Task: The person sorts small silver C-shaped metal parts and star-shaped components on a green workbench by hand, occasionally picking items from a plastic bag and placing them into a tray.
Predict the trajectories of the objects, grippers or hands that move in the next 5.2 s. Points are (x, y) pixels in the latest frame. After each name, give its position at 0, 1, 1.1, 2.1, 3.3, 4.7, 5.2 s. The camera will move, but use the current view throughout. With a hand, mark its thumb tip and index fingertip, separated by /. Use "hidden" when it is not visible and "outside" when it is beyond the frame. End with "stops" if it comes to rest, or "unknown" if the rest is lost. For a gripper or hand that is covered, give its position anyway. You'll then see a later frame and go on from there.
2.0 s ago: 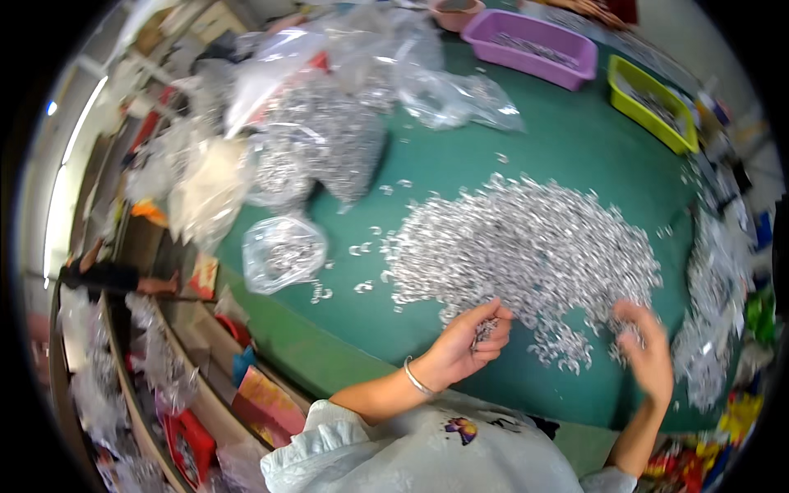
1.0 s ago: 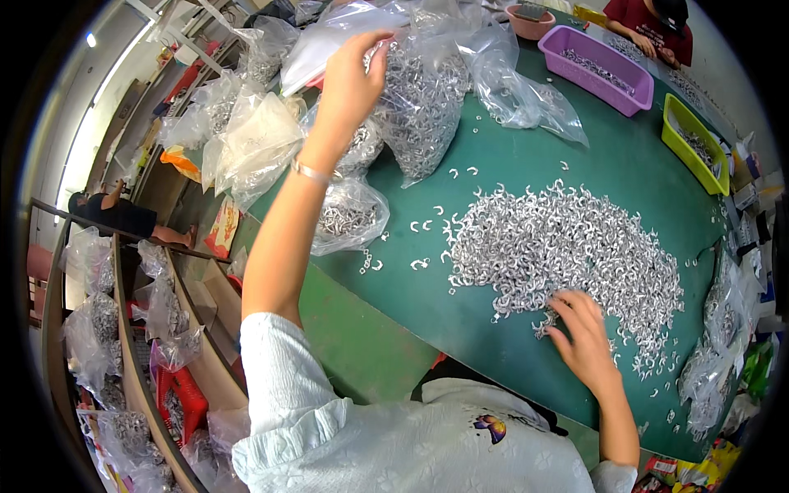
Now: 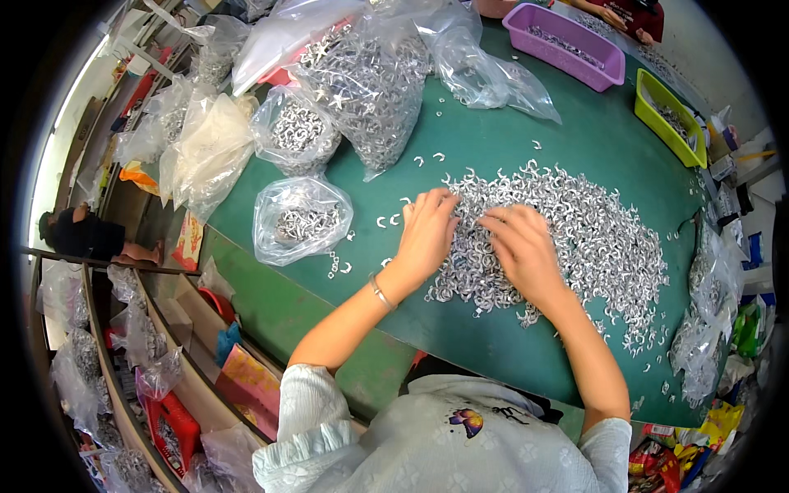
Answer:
left hand: (451, 221)/(458, 203) (447, 241)/(454, 236) (449, 235)/(455, 229) (521, 270)/(532, 257) (490, 266)/(490, 253) (431, 284)/(428, 269) (435, 285)/(440, 279)
right hand: (494, 241)/(488, 230) (529, 229)/(530, 227) (536, 229)/(538, 228) (589, 292)/(587, 266) (524, 292)/(526, 281) (712, 370)/(712, 361) (699, 356)/(703, 350)

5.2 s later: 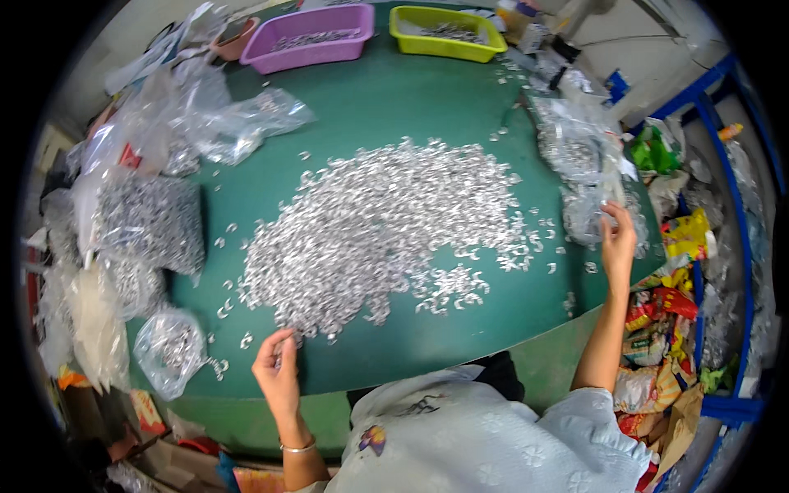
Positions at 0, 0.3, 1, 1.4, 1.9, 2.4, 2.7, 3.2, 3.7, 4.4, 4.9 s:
pile of silver C-shaped metal parts: (382, 222) (382, 222) (382, 222) (382, 222) (382, 222) (386, 217) (378, 219) (367, 202) (368, 198) (366, 205) (364, 213)
few small silver metal parts: hidden hidden (181, 360) (175, 344) hidden hidden hidden hidden hidden hidden hidden
left hand: (289, 339)/(291, 331) (214, 360)/(221, 347) (162, 344)/(162, 332) (158, 338)/(153, 318) (67, 169)/(87, 154) (327, 313)/(290, 262) (342, 319)/(318, 279) (313, 252)/(295, 217) (375, 297)/(366, 261) (345, 305)/(347, 277) (322, 225)/(325, 217)
right hand: (607, 217)/(607, 209) (568, 219)/(565, 209) (519, 237)/(516, 235) (507, 246)/(504, 243) (502, 255)/(498, 251) (361, 326)/(340, 302) (401, 277)/(383, 262) (392, 212)/(382, 193) (368, 266)/(359, 231) (415, 277)/(408, 255) (371, 267)/(354, 234)

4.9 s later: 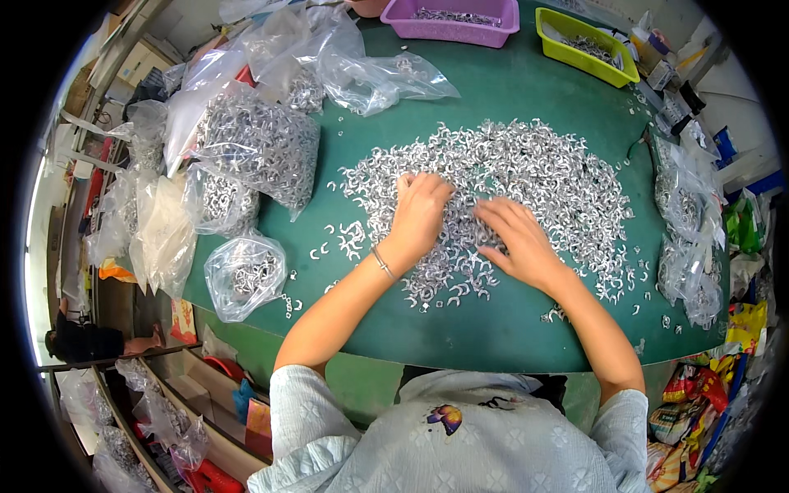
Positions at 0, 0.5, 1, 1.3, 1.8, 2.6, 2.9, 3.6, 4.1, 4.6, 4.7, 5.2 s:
interlocked silver metal pieces: hidden (482, 220) (487, 232) (488, 238) (488, 251) (488, 271) (488, 280) hidden hidden hidden hidden hidden
left hand: (447, 196)/(452, 189) (469, 221)/(472, 212) (474, 236)/(479, 227) (476, 244)/(480, 233) (469, 251)/(479, 256) (471, 261)/(469, 248) (482, 284)/(494, 282) (190, 123)/(193, 115) (219, 136)/(217, 119) (416, 211)/(421, 187) (408, 212)/(406, 190) (384, 234)/(376, 212)
right hand: (483, 251)/(477, 214) (490, 226)/(489, 212) (492, 234)/(486, 231) (495, 241)/(491, 238) (494, 247)/(488, 246) (502, 264)/(497, 267) (488, 275)/(486, 274) (503, 266)/(501, 260) (431, 210)/(432, 194) (429, 212)/(434, 195) (419, 213)/(427, 197) (419, 210)/(409, 191)

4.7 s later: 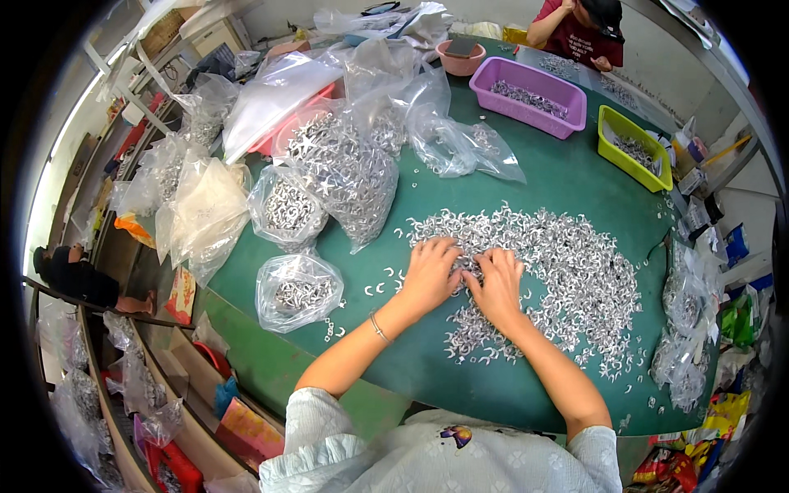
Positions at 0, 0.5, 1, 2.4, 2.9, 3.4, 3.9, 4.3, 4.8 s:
pile of silver C-shaped metal parts: (530, 271) (525, 272) (520, 271) (513, 277) (514, 276) (524, 273) stops
small silver metal parts: hidden hidden hidden hidden hidden (525, 286) (521, 299) (537, 314) (593, 344)
left hand: (455, 272)/(459, 253) (432, 287)/(432, 267) (449, 283)/(451, 263) (429, 315)/(434, 337) (439, 308)/(439, 303) (455, 276)/(453, 269) (452, 243)/(447, 232) (460, 250)/(460, 240) (487, 287)/(494, 288)
right hand: (466, 276)/(476, 264) (467, 274)/(465, 256) (494, 276)/(494, 264) (466, 301)/(461, 287) (487, 291)/(488, 287) (527, 284)/(520, 284) (520, 294)/(510, 291) (533, 310)/(524, 306) (597, 344)/(594, 326)

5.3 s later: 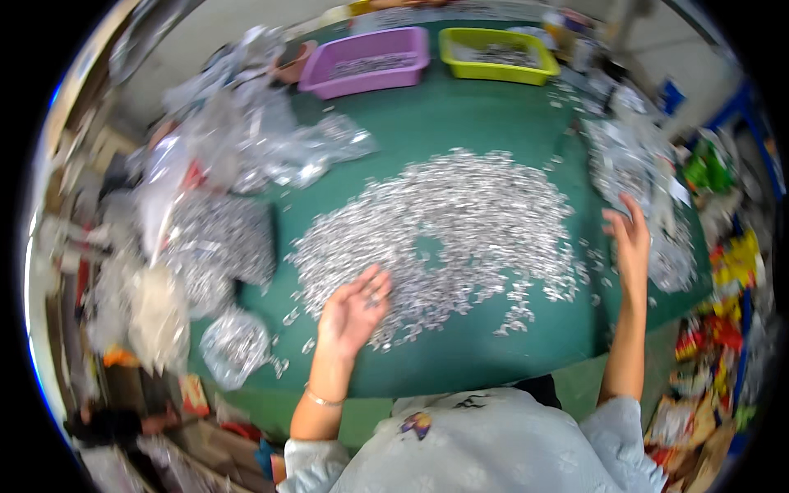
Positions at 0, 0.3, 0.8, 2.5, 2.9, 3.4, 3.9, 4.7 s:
silver star-shaped part: (371, 297) (318, 294) hidden hidden hidden hidden hidden hidden
left hand: (356, 280)/(376, 265) (284, 279)/(304, 251) (151, 185)/(161, 178) (421, 311)/(416, 295) (418, 314)/(415, 303) (413, 324)/(415, 307) (436, 351)/(447, 343) (431, 350)/(436, 343)
right hand: (613, 217)/(617, 198) (533, 288)/(524, 285) (528, 292)/(520, 289) (458, 302)/(449, 277) (495, 312)/(486, 288) (464, 362)/(455, 331) (499, 325)/(491, 305) (584, 242)/(589, 238)

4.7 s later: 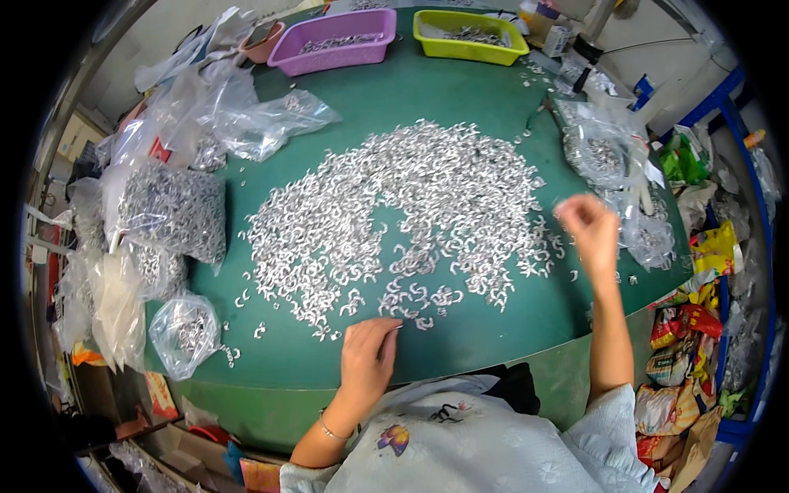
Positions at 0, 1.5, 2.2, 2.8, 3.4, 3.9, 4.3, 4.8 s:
left hand: (395, 331)/(399, 323) (393, 339)/(402, 317) (417, 339)/(419, 314) (425, 339)/(418, 310) (423, 336)/(419, 309) (401, 335)/(404, 308) (399, 350)/(414, 317) (377, 341)/(379, 311)
right hand: (559, 212)/(565, 208) (453, 323)/(436, 298) (454, 323)/(447, 308) (469, 309)/(467, 300) (486, 306)/(486, 299) (447, 337)/(431, 320) (453, 330)/(430, 309) (422, 327)/(412, 301)

